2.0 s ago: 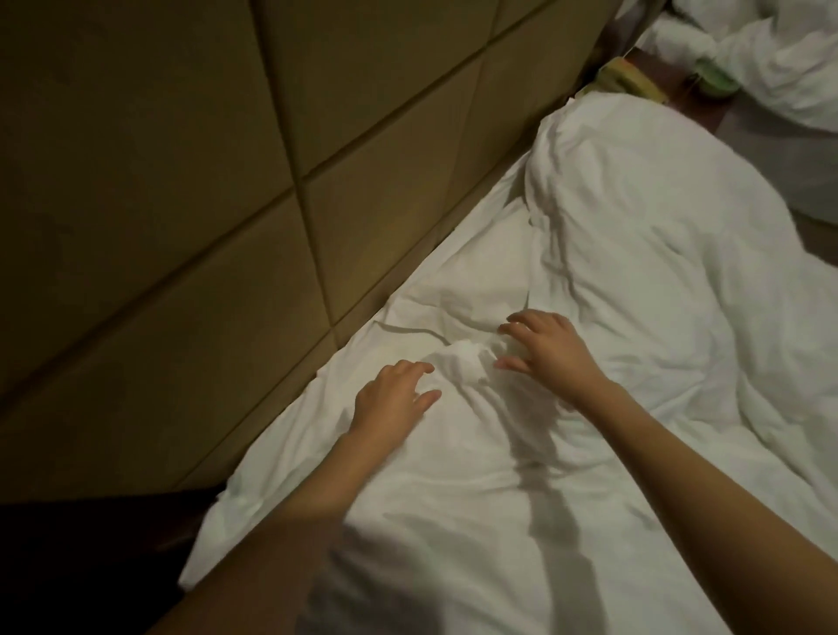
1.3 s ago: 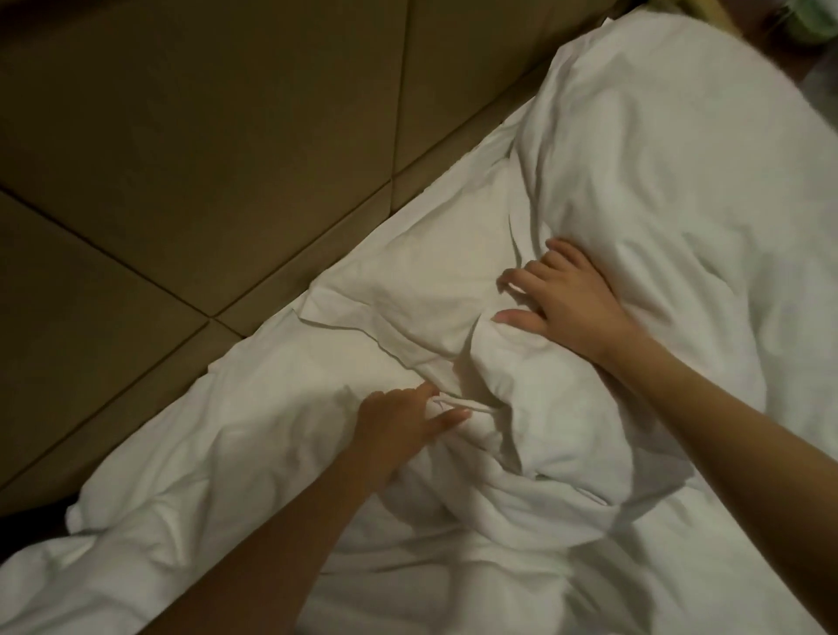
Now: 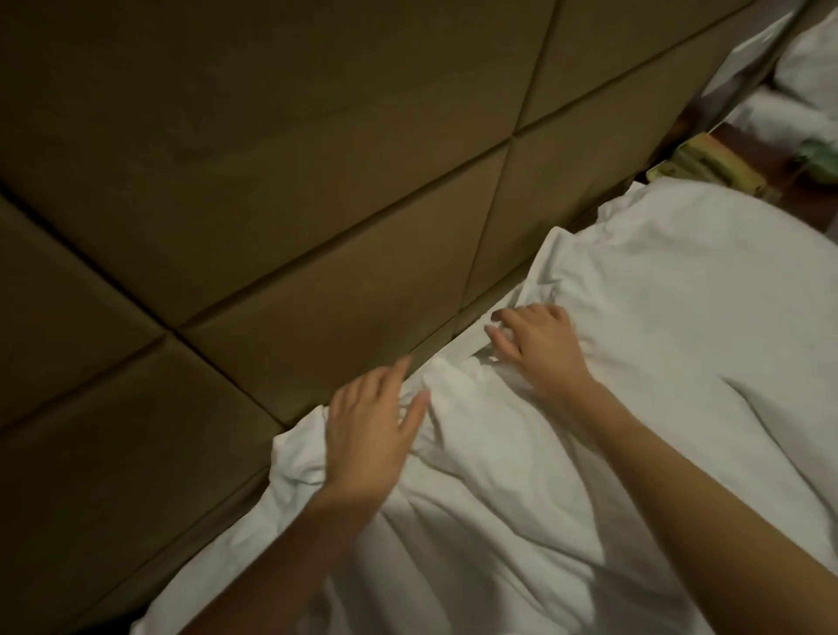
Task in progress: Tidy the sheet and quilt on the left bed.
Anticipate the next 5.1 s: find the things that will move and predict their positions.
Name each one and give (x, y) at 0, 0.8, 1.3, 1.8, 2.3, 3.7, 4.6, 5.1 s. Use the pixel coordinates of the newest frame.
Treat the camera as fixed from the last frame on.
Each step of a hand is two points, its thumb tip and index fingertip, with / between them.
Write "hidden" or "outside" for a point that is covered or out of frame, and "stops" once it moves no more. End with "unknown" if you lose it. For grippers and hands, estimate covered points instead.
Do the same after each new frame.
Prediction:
white quilt: (615, 419) (631, 409) (589, 388) (603, 449) outside outside hidden hidden
left hand: (425, 380)/(404, 347) (480, 394)/(469, 359) (453, 349)/(447, 316) (429, 382)/(438, 353) outside/(314, 597) outside unknown
right hand: (490, 326)/(495, 322) (533, 327)/(569, 334) (508, 302)/(538, 300) (517, 343)/(535, 318) outside/(398, 585) outside unknown

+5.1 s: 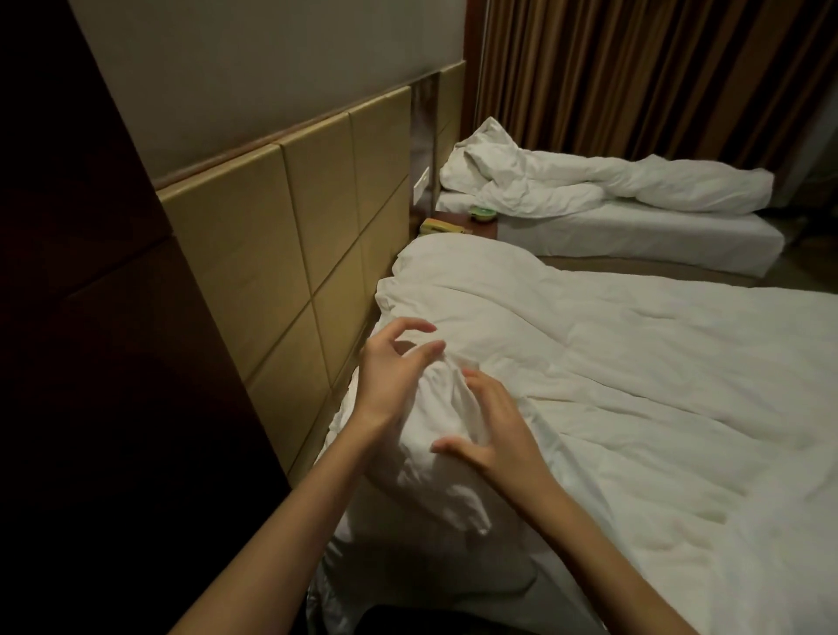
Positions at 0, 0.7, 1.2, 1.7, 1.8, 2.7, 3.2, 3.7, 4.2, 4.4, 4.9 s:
white quilt: (602, 419) (607, 407) (636, 420) (577, 398) (579, 393) (592, 420) (648, 486) outside hidden hidden hidden
left hand: (443, 344)/(437, 330) (436, 398)/(431, 366) (426, 348)/(435, 341) (393, 386)/(407, 370) (396, 378)/(416, 358) (407, 353)/(376, 389) (317, 357)/(316, 400) (78, 509)/(208, 507) unknown
right hand: (425, 439)/(452, 374) (456, 364)/(467, 374) (432, 466)/(443, 379) (418, 404)/(430, 371) (425, 398)/(437, 367) (430, 442)/(443, 371) (387, 470)/(387, 391) (279, 633)/(293, 506) unknown

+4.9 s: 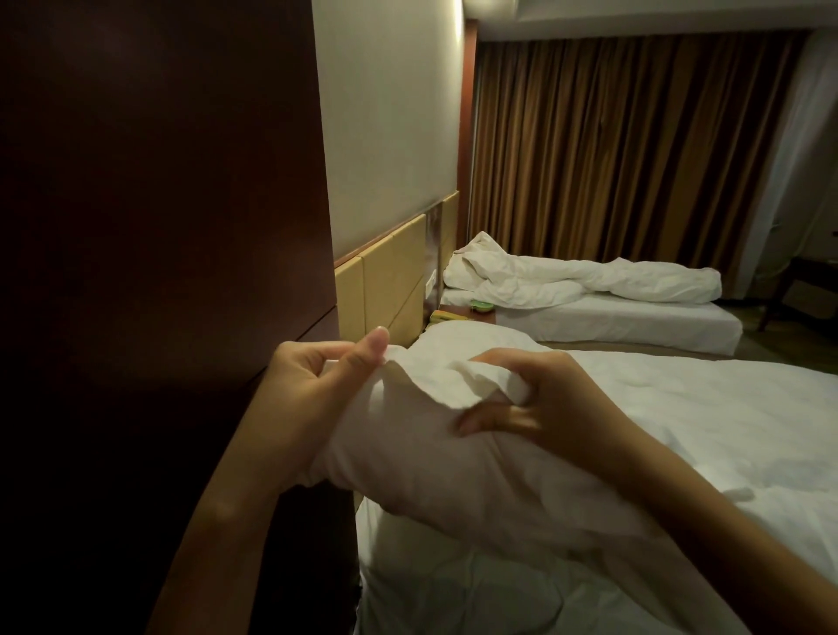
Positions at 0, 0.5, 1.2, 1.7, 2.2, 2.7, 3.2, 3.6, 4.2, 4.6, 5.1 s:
white quilt: (655, 439) (641, 451) (577, 367) (540, 313) (611, 527) stops
left hand: (383, 336)/(401, 362) (403, 354)/(417, 375) (445, 300)/(441, 332) (454, 278)/(455, 298) (440, 288)/(432, 278) (472, 290)/(468, 279) (573, 323)/(569, 310) (744, 354)/(741, 338) outside outside outside
right hand: (448, 422)/(445, 380) (459, 428)/(455, 388) (479, 345)/(478, 331) (489, 301)/(485, 301) (481, 288)/(485, 279) (509, 296)/(512, 287) (617, 335)/(622, 324) (819, 384)/(825, 370) outside outside outside

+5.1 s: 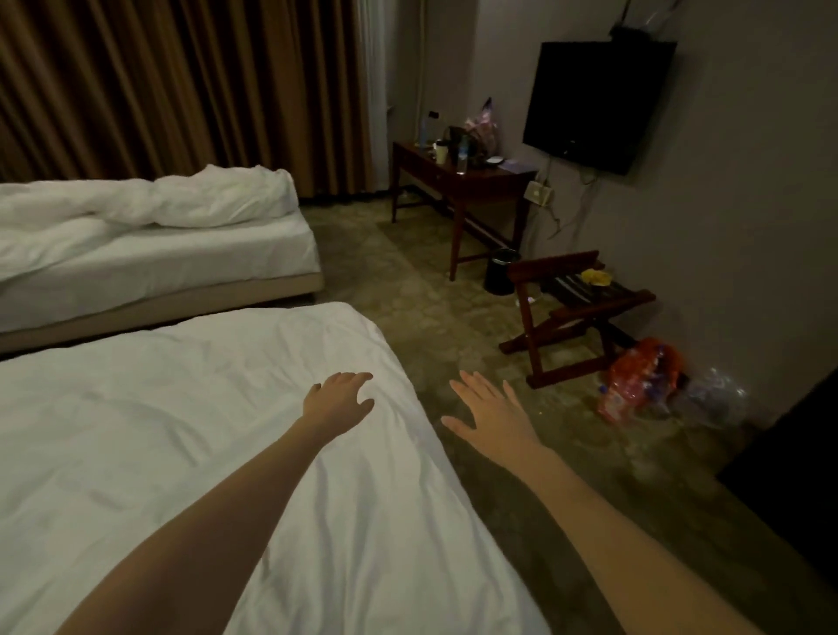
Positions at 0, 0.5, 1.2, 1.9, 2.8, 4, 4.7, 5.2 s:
white quilt: (196, 458) (196, 458) (196, 458) (196, 458) (287, 442) (302, 359) (293, 399) (275, 412)
left hand: (372, 397)/(369, 372) (450, 330)/(440, 314) (422, 289)/(406, 282) (355, 361)/(334, 365) (353, 381)/(355, 377) (361, 310)/(361, 309) (358, 323)/(362, 330) (361, 335)/(366, 341)
right hand: (443, 411)/(451, 373) (522, 321)/(517, 297) (463, 261)/(449, 251) (353, 336)/(334, 336) (338, 372)/(331, 376) (349, 307)/(345, 309) (321, 326)/(308, 330) (296, 344)/(276, 351)

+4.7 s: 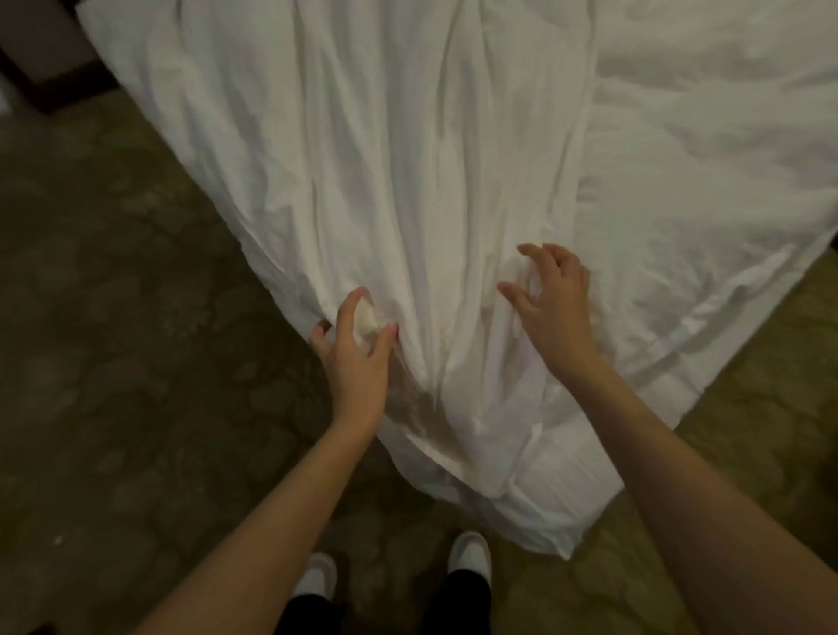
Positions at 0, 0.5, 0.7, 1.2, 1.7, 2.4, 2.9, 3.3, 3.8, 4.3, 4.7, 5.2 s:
white quilt: (458, 183) (483, 163) (484, 151) (511, 153) (512, 183) (444, 308) (444, 360) (448, 367) (451, 368) (432, 393) (420, 422) (407, 443)
left hand: (394, 318)/(367, 284) (380, 312)/(353, 280) (378, 313)/(353, 281) (379, 319)/(357, 284) (361, 395)/(353, 346) (404, 475)/(374, 447) (426, 477)/(420, 457) (447, 490)/(429, 460) (445, 481)/(398, 447) (387, 524)/(366, 491) (407, 575)/(378, 543) (424, 617)/(433, 592)
right hand: (498, 286)/(518, 254) (508, 194)/(533, 158) (520, 190)/(540, 156) (600, 197)/(602, 170) (665, 341)/(672, 307) (470, 482)/(488, 445) (464, 494)/(460, 466) (466, 498)/(460, 465) (466, 502)/(460, 473) (435, 528)/(432, 517) (435, 569)/(430, 559) (374, 606)/(362, 611)

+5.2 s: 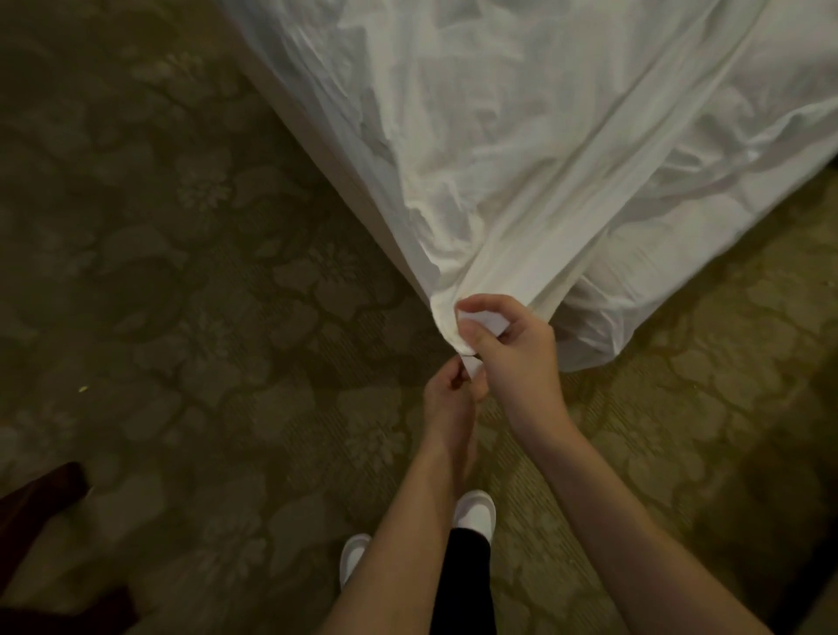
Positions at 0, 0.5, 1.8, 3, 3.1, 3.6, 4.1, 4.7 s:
white quilt: (524, 118) (528, 131) (521, 148) (491, 90) (495, 85) (466, 62) (448, 38) (434, 35)
left hand: (491, 369)/(497, 357) (490, 372)/(478, 347) (452, 356)/(448, 351) (430, 265)/(431, 237) (427, 248)/(427, 226) (395, 196)/(399, 205) (368, 154)/(380, 169) (336, 135)/(345, 141)
right hand: (461, 319)/(457, 305) (490, 336)/(495, 318) (476, 347)/(521, 337) (440, 267)/(451, 248) (440, 275)/(450, 254) (411, 232)/(427, 223) (396, 212)/(405, 201) (392, 217)/(398, 205)

